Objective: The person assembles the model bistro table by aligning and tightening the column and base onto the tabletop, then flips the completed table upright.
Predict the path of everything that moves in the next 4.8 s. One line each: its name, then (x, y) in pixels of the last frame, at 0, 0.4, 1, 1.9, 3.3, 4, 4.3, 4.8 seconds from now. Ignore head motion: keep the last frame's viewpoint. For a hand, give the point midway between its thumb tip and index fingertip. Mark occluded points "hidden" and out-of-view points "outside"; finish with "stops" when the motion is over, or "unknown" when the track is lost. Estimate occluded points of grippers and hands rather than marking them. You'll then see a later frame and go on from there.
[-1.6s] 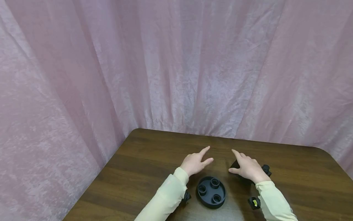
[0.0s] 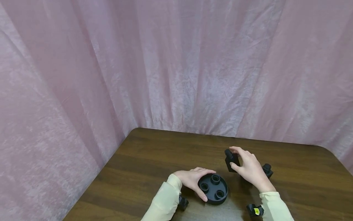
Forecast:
black square leg with threaded end: (232, 161) (228, 162) (228, 165) (227, 170) (219, 170) (219, 171) (219, 171) (217, 175)
right hand: (228, 155) (226, 156) (222, 160) (219, 166) (218, 163) (220, 164) (221, 165) (215, 169)

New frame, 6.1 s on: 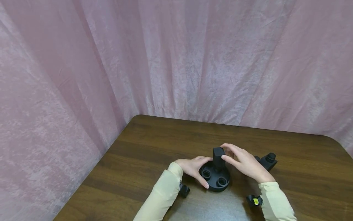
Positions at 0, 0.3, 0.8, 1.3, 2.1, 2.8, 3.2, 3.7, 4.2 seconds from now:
right hand: (219, 151) (221, 152) (221, 152) (225, 154) (223, 158) (220, 159) (217, 158) (216, 157) (217, 155)

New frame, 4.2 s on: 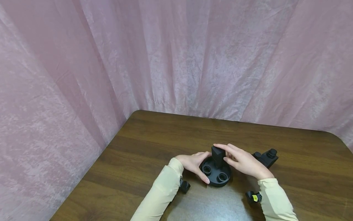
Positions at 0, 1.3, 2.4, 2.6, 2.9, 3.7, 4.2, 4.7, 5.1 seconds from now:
black square leg with threaded end: (256, 156) (256, 156) (256, 156) (256, 156) (255, 160) (249, 159) (247, 154) stops
right hand: (217, 151) (222, 149) (227, 146) (237, 147) (248, 155) (244, 159) (241, 152) stops

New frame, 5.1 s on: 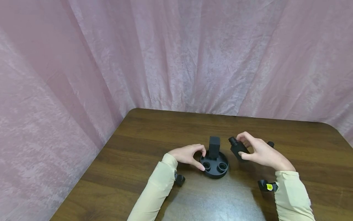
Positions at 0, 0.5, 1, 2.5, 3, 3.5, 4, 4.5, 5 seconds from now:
black square leg with threaded end: (239, 150) (237, 151) (234, 150) (225, 155) (224, 154) (228, 156) (227, 158) (224, 158) (224, 159)
right hand: (236, 146) (230, 146) (227, 147) (226, 149) (227, 150) (231, 152) (224, 155) (216, 158) (220, 154)

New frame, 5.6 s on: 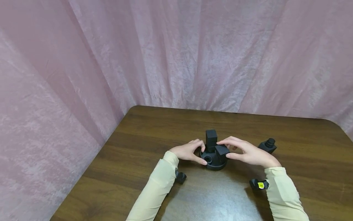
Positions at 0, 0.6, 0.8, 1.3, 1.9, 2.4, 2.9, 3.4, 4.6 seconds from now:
black square leg with threaded end: (221, 153) (221, 152) (221, 152) (222, 151) (225, 153) (226, 153) (227, 151) (226, 147) (228, 148)
right hand: (220, 149) (219, 146) (219, 144) (220, 142) (224, 145) (230, 152) (228, 151) (228, 143) (261, 145)

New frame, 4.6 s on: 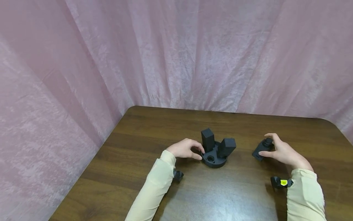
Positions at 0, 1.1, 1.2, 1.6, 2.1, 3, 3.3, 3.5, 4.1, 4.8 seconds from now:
black square leg with threaded end: (226, 148) (225, 148) (225, 148) (226, 142) (227, 142) (229, 141) (229, 139) stops
black square leg with threaded end: (263, 149) (242, 149) (240, 149) (233, 152) (225, 151) (219, 158) (218, 160) (217, 160) (213, 159) (214, 156)
right hand: (259, 144) (235, 144) (233, 144) (229, 148) (222, 149) (220, 155) (220, 155) (219, 155) (214, 154) (213, 148)

